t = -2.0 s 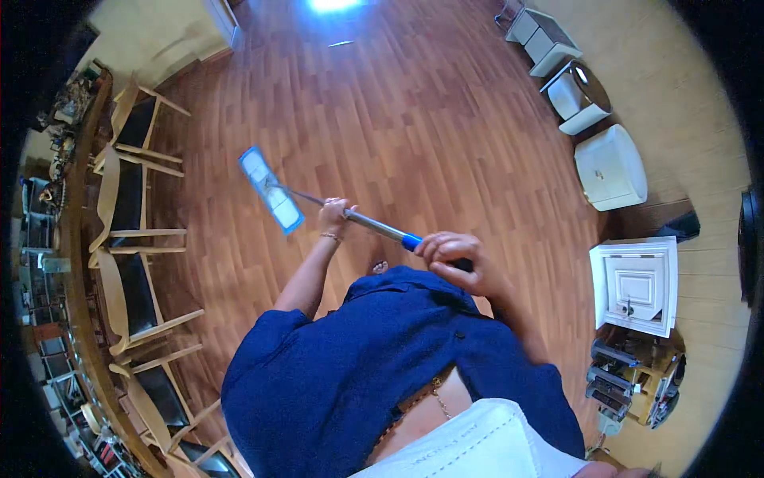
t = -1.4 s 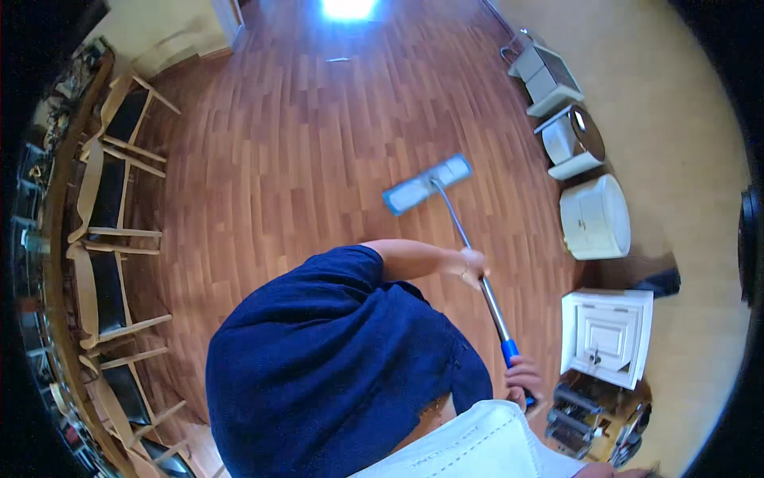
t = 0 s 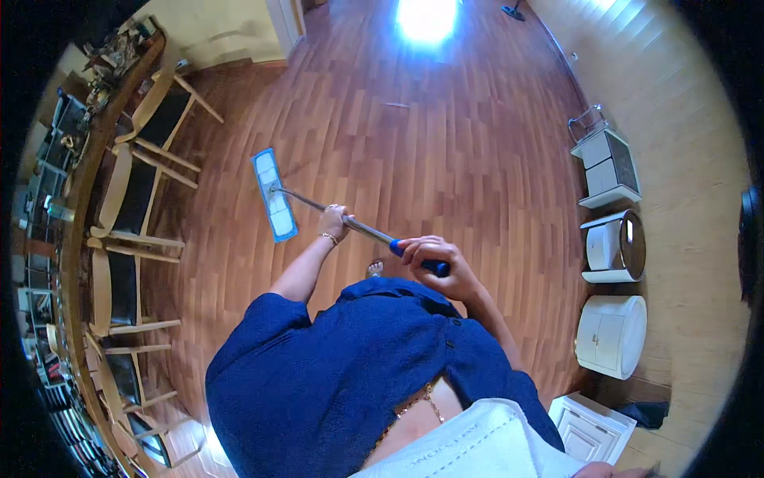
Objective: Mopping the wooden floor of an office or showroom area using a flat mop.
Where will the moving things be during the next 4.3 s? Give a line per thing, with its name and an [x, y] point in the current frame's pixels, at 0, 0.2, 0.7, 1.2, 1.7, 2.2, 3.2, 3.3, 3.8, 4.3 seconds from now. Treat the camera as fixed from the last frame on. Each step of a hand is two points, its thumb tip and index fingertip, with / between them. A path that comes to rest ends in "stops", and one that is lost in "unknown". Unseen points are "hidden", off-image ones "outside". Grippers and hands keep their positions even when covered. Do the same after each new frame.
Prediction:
blue flat mop with metal handle: [338, 216] [367, 179] [506, 150] [582, 170] [593, 189] [621, 197] [601, 128] [596, 119] [557, 67] [554, 63]
left hand: [355, 219]/[345, 219] [383, 189]/[373, 190] [494, 173]/[487, 172] [599, 211]/[616, 155] [636, 223]/[643, 208] [642, 171]/[640, 165] [602, 87]/[603, 86] [599, 85]/[600, 82] [610, 62]/[602, 56] [627, 78]/[620, 67]
right hand: [415, 276]/[418, 272] [449, 239]/[452, 235] [523, 198]/[532, 180] [527, 168]/[535, 169] [537, 187]/[539, 192] [581, 200]/[583, 209] [574, 146]/[577, 154] [569, 137]/[573, 143] [522, 98]/[524, 97] [520, 98]/[520, 94]

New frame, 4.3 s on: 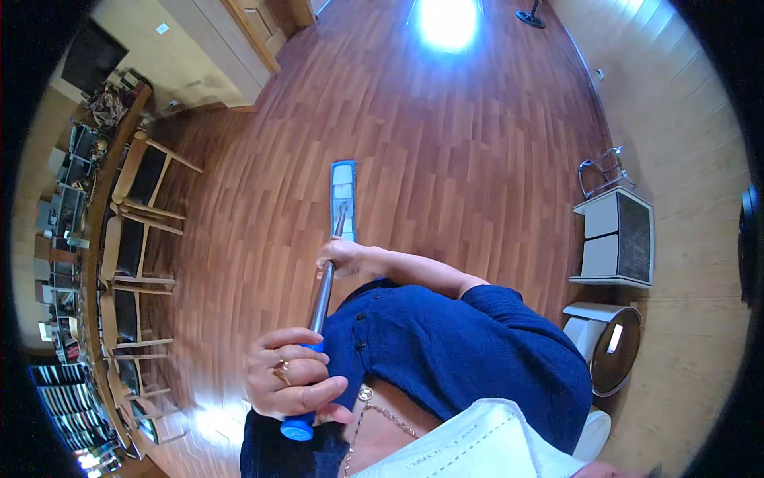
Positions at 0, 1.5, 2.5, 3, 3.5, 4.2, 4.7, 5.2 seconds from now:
blue flat mop with metal handle: [332, 257] [501, 101] [382, 56] [359, 58] [466, 30] [525, 41] outside outside
left hand: [353, 418]/[344, 387] [455, 44]/[460, 38] [426, 23]/[413, 20] [410, 32]/[394, 25] [481, 20]/[474, 13] [514, 20]/[510, 20] outside outside
right hand: [331, 276]/[331, 271] [484, 139]/[493, 146] [372, 113]/[372, 107] [353, 111]/[351, 104] [446, 64]/[451, 63] [516, 64]/[521, 67] [450, 22]/[455, 23] outside

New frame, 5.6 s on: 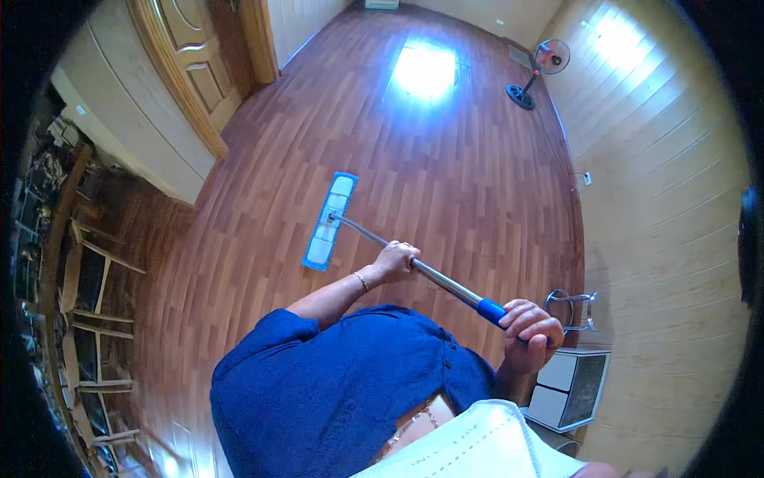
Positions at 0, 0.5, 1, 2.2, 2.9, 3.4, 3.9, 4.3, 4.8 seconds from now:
blue flat mop with metal handle: [403, 257] [391, 242] [331, 210] [511, 137] [460, 103] [380, 87] [465, 92] [544, 147] [593, 221]
left hand: [419, 265]/[412, 262] [411, 253]/[397, 257] [329, 226]/[323, 232] [498, 175]/[499, 175] [453, 140]/[453, 139] [370, 117]/[364, 115] [449, 129]/[442, 127] [516, 176]/[517, 174] [560, 254]/[560, 244]
right hand: [544, 342]/[525, 333] [557, 320]/[542, 311] [427, 222]/[427, 223] [580, 152]/[578, 163] [544, 107]/[535, 112] [434, 85]/[434, 88] [530, 95]/[532, 100] [585, 158]/[587, 165] [621, 211]/[622, 220]

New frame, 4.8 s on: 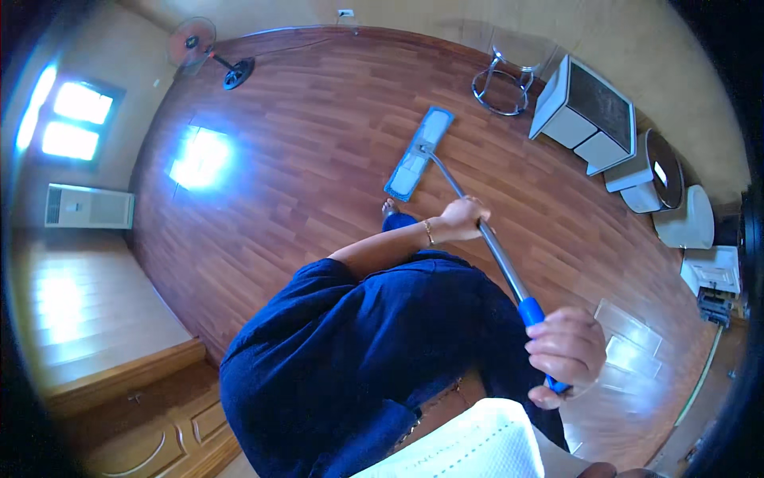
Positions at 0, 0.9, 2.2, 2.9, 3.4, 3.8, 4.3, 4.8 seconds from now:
blue flat mop with metal handle: [475, 215] [359, 73] [342, 49] outside [313, 2] [251, 45] [227, 91] [241, 43]
left hand: [490, 235]/[474, 224] [392, 98]/[380, 99] [379, 79]/[377, 78] [417, 16]/[417, 15] [340, 18]/[340, 17] [278, 55]/[276, 59] [250, 111]/[248, 116] [268, 58]/[266, 59]
right hand: [524, 400]/[538, 362] [376, 95]/[383, 79] [353, 10]/[362, 7] outside outside outside [239, 32]/[238, 33] outside

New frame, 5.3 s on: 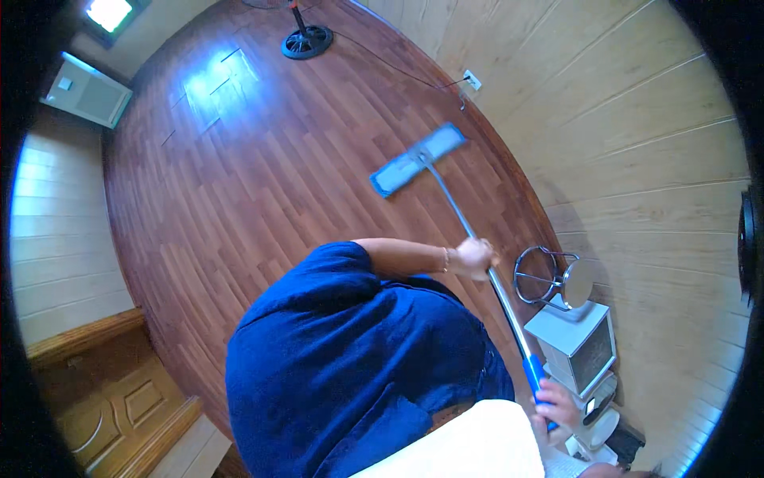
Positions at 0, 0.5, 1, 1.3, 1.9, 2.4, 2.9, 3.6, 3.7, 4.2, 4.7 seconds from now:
blue flat mop with metal handle: [482, 256] [514, 221] [434, 71] [355, 61] [231, 174] [223, 221] [241, 74] [248, 28] [241, 37] [224, 122] [291, 241]
left hand: [484, 275]/[483, 268] [517, 248]/[516, 244] [445, 104]/[445, 101] [373, 87]/[374, 82] [258, 174]/[259, 184] [254, 206]/[258, 219] [291, 82]/[287, 81] [270, 42]/[270, 39] [261, 50]/[260, 47] [236, 137]/[238, 140] [296, 243]/[302, 247]
right hand: [530, 420]/[538, 411] [593, 378]/[591, 364] [537, 92]/[537, 99] [440, 59]/[445, 53] [278, 90]/[279, 90] [236, 115]/[239, 114] outside outside outside [260, 26]/[252, 25] [254, 119]/[251, 116]

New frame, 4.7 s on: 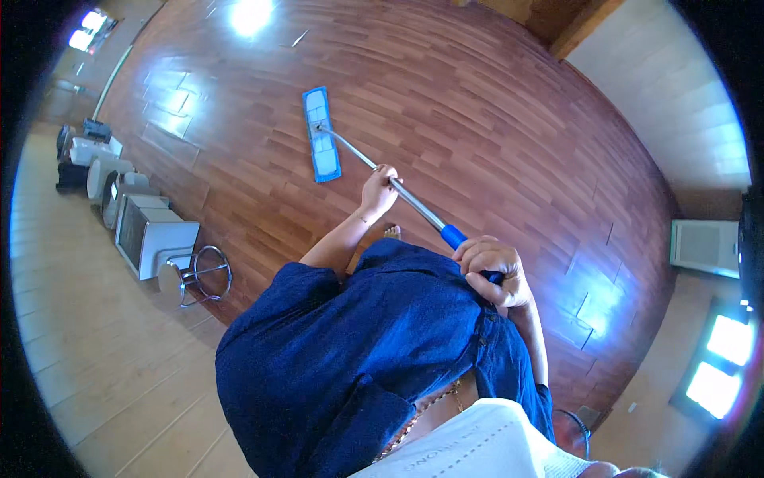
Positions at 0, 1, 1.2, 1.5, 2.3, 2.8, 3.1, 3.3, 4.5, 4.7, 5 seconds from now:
blue flat mop with metal handle: [387, 177] [457, 140] [495, 150] [523, 150] [623, 174] [618, 176] [601, 151] [602, 143] outside outside outside
left hand: [402, 180]/[393, 179] [460, 184]/[466, 121] [568, 309]/[583, 226] [616, 294]/[608, 268] [642, 203]/[649, 191] [629, 150]/[632, 147] [616, 110]/[616, 108] [617, 105]/[617, 103] outside outside outside
right hand: [469, 279]/[476, 280] [502, 268]/[493, 215] [448, 198]/[436, 178] [453, 184]/[460, 178] [587, 173]/[592, 181] [593, 189]/[598, 198] [580, 174]/[581, 178] [578, 161]/[582, 167] [478, 15]/[480, 14] [467, 19]/[469, 18] [476, 40]/[474, 37]

